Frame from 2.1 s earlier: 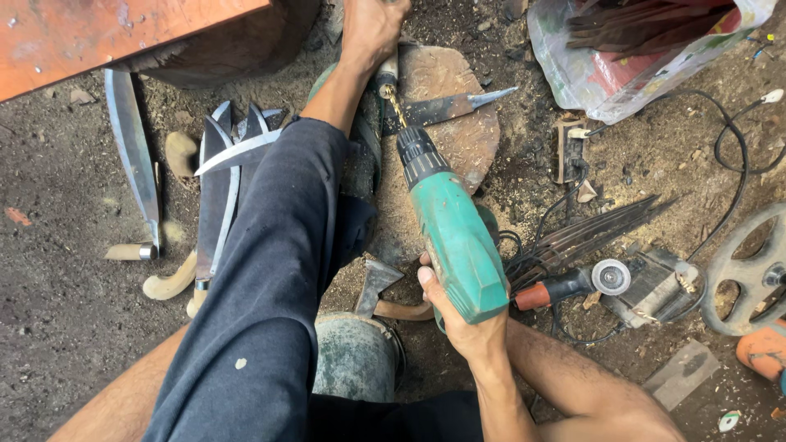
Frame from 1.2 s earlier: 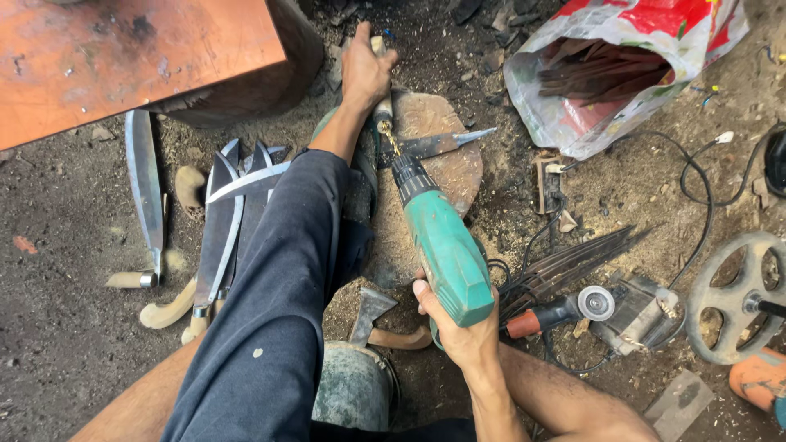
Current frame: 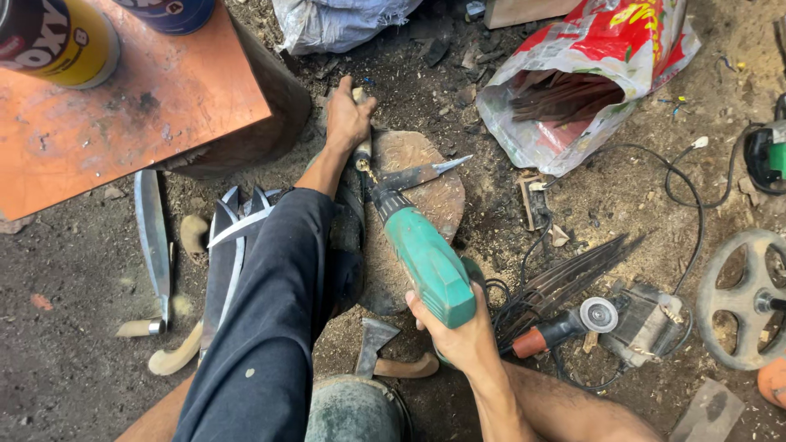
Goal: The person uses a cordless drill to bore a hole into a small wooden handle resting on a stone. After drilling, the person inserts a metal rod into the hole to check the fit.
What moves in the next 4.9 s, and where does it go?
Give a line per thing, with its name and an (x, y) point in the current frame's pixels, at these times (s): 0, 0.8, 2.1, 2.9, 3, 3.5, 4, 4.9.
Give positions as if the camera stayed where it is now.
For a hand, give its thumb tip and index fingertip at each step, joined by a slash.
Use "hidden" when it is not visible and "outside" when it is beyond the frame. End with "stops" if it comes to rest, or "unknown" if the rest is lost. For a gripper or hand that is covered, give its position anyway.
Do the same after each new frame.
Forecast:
green cordless drill: (427, 262) (406, 270) (399, 259) (384, 263) (411, 252) (408, 256) stops
right hand: (407, 296)/(413, 287) (395, 311)/(405, 273) (387, 294)/(398, 269) (388, 295)/(394, 261) (392, 290)/(397, 267) (386, 291)/(393, 282) (380, 292)/(388, 284) (377, 288)/(379, 283)

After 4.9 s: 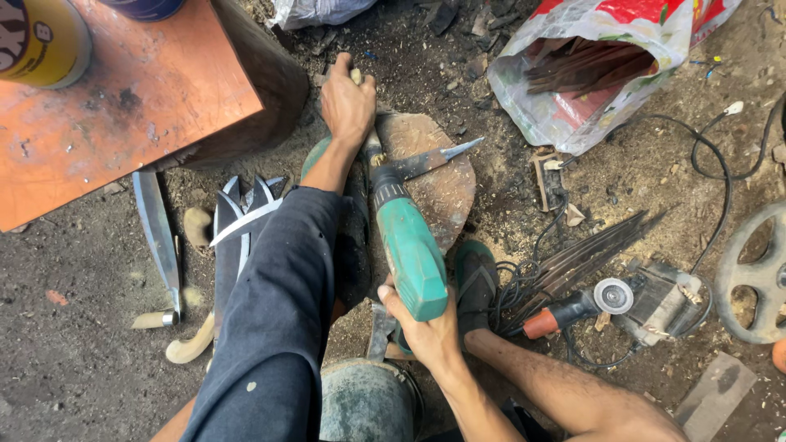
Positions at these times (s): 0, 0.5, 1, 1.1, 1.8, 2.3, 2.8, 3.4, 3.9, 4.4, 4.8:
green cordless drill: (410, 254) (454, 279) (480, 278) (482, 279) (453, 267) (450, 266) (449, 262) (443, 258) (454, 251) (434, 249) (428, 250)
curved wooden handle with metal collar: (366, 115) (364, 111) (374, 60) (359, 50) (368, 97) (367, 100) (373, 99) (373, 100) (373, 102) stops
thin gold drill bit: (387, 156) (392, 155) (417, 155) (419, 155) (387, 158) (384, 158) (384, 157) (377, 158) stops
left hand: (366, 76)/(349, 55) (367, 75)/(344, 52) (393, 30)/outside (380, 31)/(345, 5) (373, 68)/(339, 46) (373, 76)/(340, 56) (379, 66)/(352, 39) (382, 66)/(355, 39) (388, 61)/(357, 45) (385, 76)/(360, 52) (384, 73)/(358, 53)
right hand: (384, 288)/(387, 282) (419, 318)/(426, 281) (440, 315)/(448, 279) (441, 318)/(451, 280) (419, 309)/(426, 274) (416, 304)/(425, 269) (415, 301)/(423, 266) (412, 296)/(418, 272) (421, 289)/(430, 262) (414, 296)/(421, 283) (401, 290)/(408, 276)

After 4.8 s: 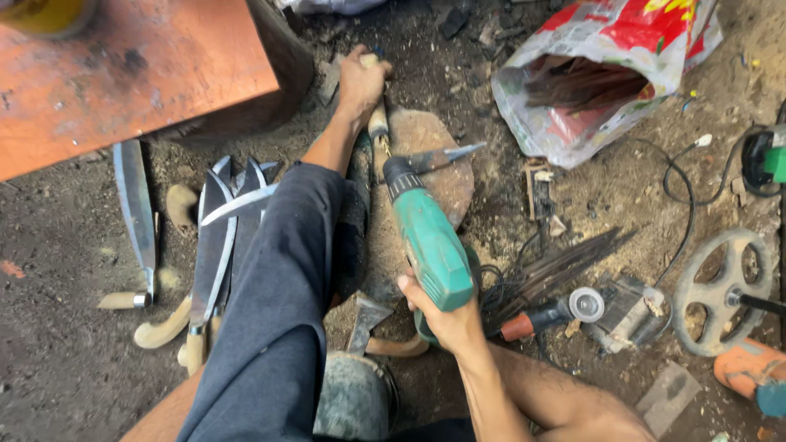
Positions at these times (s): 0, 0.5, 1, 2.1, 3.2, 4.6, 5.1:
green cordless drill: (431, 243) (410, 242) (410, 244) (466, 269) (458, 261) (414, 237) (415, 240)
thin gold drill bit: (387, 147) (383, 145) (384, 146) (425, 153) (393, 150) (386, 140) (388, 142)
left hand: (389, 69)/(362, 46) (385, 70)/(355, 53) (375, 70)/(345, 55) (390, 38)/(360, 26) (379, 46)/(363, 31) (384, 65)/(377, 59) (381, 67)/(357, 54)
right hand: (403, 280)/(409, 267) (388, 276)/(398, 271) (382, 276)/(391, 263) (429, 302)/(445, 262) (422, 296)/(428, 273) (397, 274)/(409, 266) (392, 272)/(401, 260)

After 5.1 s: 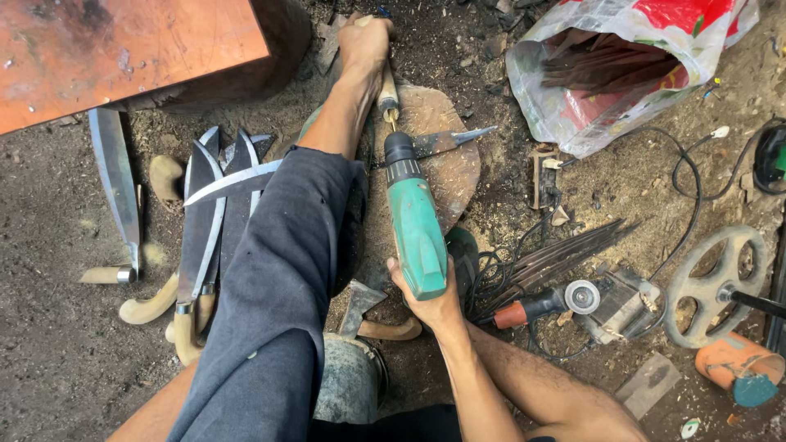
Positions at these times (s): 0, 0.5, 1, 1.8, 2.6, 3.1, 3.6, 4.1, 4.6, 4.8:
green cordless drill: (416, 231) (420, 234) (418, 234) (410, 255) (403, 233) (403, 227) (399, 219) (403, 222) (402, 231) (406, 233)
left hand: (386, 33)/(359, 15) (380, 27)/(359, 15) (376, 22)/(341, 10) (377, 24)/(359, 6) (387, 31)/(371, 13) (385, 26)/(367, 4) (388, 20)/(379, 10) (385, 28)/(357, 4) (373, 28)/(344, 6) (371, 19)/outside
right hand: (391, 263)/(401, 251) (389, 268)/(403, 244) (384, 269)/(400, 243) (384, 288)/(394, 277) (380, 268)/(392, 260) (382, 258)/(387, 252) (382, 255)/(390, 238) (383, 256)/(388, 249) (381, 263)/(386, 258) (377, 262)/(386, 252)

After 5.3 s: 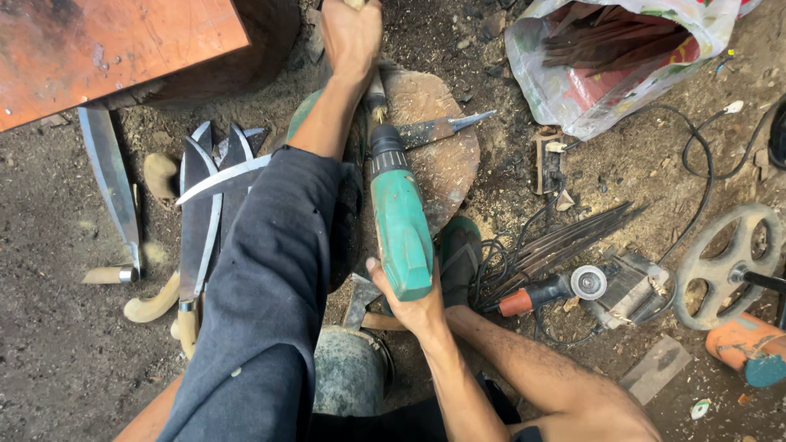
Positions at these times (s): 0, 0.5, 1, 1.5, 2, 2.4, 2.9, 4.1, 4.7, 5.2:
green cordless drill: (400, 226) (407, 240) (500, 252) (495, 248) (489, 258) (495, 260) (509, 265) (480, 275) (505, 256) (604, 228)
curved wooden handle with metal collar: (371, 61) (370, 59) (464, 39) (404, 20) (411, 44) (408, 52) (417, 79) (415, 237) stops
thin gold drill bit: (379, 117) (385, 123) (491, 132) (488, 155) (472, 165) (478, 169) (495, 169) (491, 132) (451, 99) (436, 223)
left hand: (373, 5)/outside (365, 14)/outside (427, 57)/(465, 8) outside outside outside (429, 38)/(411, 10) (520, 160)/(512, 162) (475, 102)/(484, 124) (417, 224)/(404, 227)
right hand: (374, 267)/(385, 251) (383, 278)/(392, 272) (459, 281)/(475, 251) (459, 277)/(463, 260) (451, 291)/(458, 262) (456, 294)/(470, 259) (466, 295)/(482, 260) (455, 287)/(514, 257) (472, 294)/(512, 249) (555, 269)/(611, 227)

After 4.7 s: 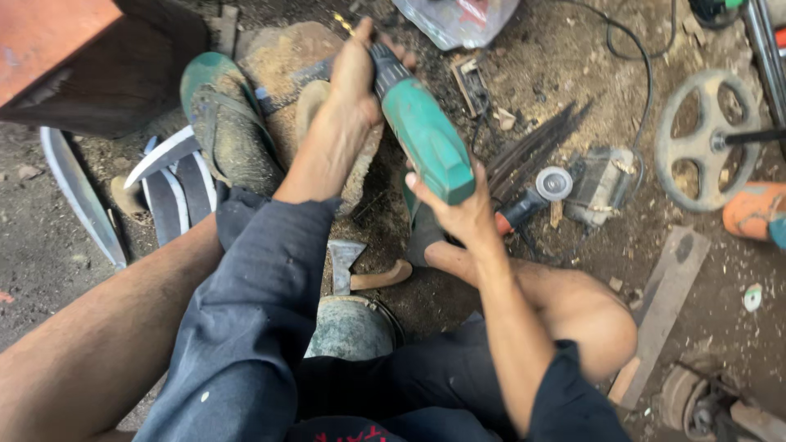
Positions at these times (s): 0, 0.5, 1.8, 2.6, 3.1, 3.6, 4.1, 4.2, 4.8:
green cordless drill: (425, 135) (491, 68) (401, 161) (391, 167) (389, 165) (388, 132) (397, 175) (401, 177) (414, 177)
thin gold drill bit: (345, 25) (401, 177) hidden hidden hidden hidden hidden hidden hidden
left hand: (366, 21)/(383, 39) (382, 181)/(374, 190) outside outside outside (419, 66)/(415, 72) (447, 120)/(443, 118) (452, 122)/(445, 114) (463, 135)/(452, 120)
right hand: (408, 180)/(431, 128) (467, 124)/(499, 67) (413, 185)/(439, 119) (407, 182)/(420, 118) (414, 175)/(422, 119) (490, 103)/(445, 46) (424, 57)/(431, 42) (426, 61)/(430, 46) (434, 92)/(438, 76)

